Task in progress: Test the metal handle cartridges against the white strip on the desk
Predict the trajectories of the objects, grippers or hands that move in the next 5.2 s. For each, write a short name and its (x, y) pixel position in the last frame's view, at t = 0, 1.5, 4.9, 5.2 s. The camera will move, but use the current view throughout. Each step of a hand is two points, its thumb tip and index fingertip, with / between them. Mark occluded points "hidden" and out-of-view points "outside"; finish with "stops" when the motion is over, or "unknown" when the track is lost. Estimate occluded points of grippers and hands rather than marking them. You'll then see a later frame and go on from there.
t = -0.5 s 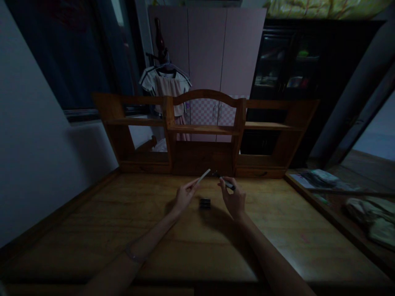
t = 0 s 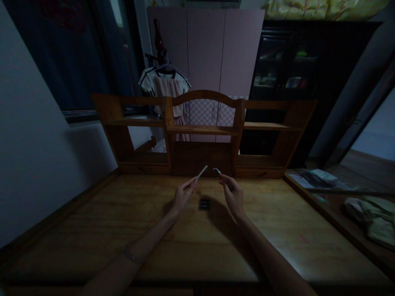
white toothbrush-like strip: hidden (201, 179) (167, 219) (167, 219)

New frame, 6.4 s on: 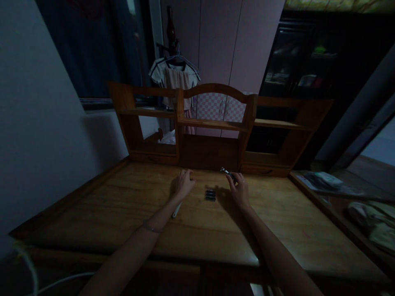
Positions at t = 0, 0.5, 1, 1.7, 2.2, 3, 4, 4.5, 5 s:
metal razor handle: (230, 175) (237, 172) (239, 170) (235, 171) (234, 171) (224, 184) (226, 183) (226, 183) (220, 184)
dark razor cartridge: (210, 191) (210, 191) (210, 191) (212, 192) (212, 192) (208, 176) (208, 178) (208, 181) (209, 177)
left hand: (191, 180)/(193, 173) (197, 180)/(199, 175) (212, 193)/(212, 191) (212, 191)/(213, 190) (212, 191)/(211, 189) (207, 177)/(209, 177) (207, 179)/(210, 176) (207, 183)/(209, 177) (207, 179)/(208, 170)
right hand: (230, 176)/(228, 175) (237, 175)/(236, 172) (237, 174)/(237, 172) (234, 175)/(234, 172) (233, 176)/(233, 173) (225, 177)/(221, 185) (225, 177)/(223, 186) (225, 177)/(223, 186) (218, 183)/(218, 189)

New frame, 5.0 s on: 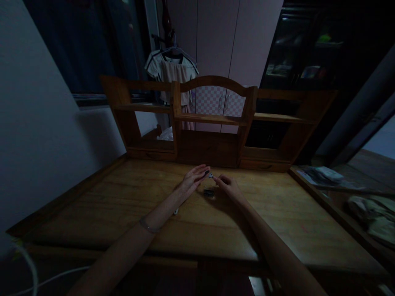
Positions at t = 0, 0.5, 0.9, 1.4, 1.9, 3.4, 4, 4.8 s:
left hand: (205, 175)/(205, 166) (207, 176)/(209, 167) (206, 176)/(211, 171) (207, 177)/(210, 172) (206, 178)/(210, 174) stops

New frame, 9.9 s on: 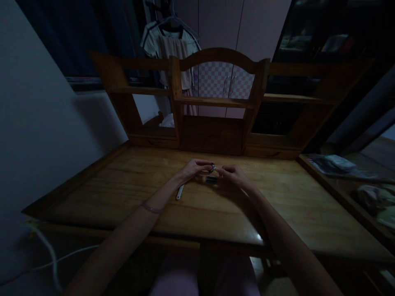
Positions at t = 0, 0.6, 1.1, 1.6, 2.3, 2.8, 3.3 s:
metal razor handle: (220, 170) (221, 170) (221, 167) (221, 164) (278, 150) (331, 186) (323, 189)
white toothbrush-like strip: (181, 187) (181, 187) (181, 187) (181, 187) (212, 187) (281, 198) (281, 198)
razor cartridge tray: (211, 179) (211, 179) (211, 179) (211, 179) (222, 178) (289, 187) (303, 190)
dark razor cartridge: (212, 167) (213, 167) (212, 166) (210, 161) (269, 141) (321, 181) (313, 181)
left hand: (211, 168)/(213, 164) (212, 168)/(214, 164) (212, 165)/(214, 164) (209, 158)/(211, 157) (218, 180)/(220, 180) (289, 194)/(292, 190) (287, 193)/(285, 182)
right hand: (218, 169)/(220, 178) (219, 171)/(220, 177) (219, 168)/(218, 174) (220, 164)/(219, 169) (281, 149)/(276, 153) (326, 188)/(327, 190) (321, 189)/(321, 189)

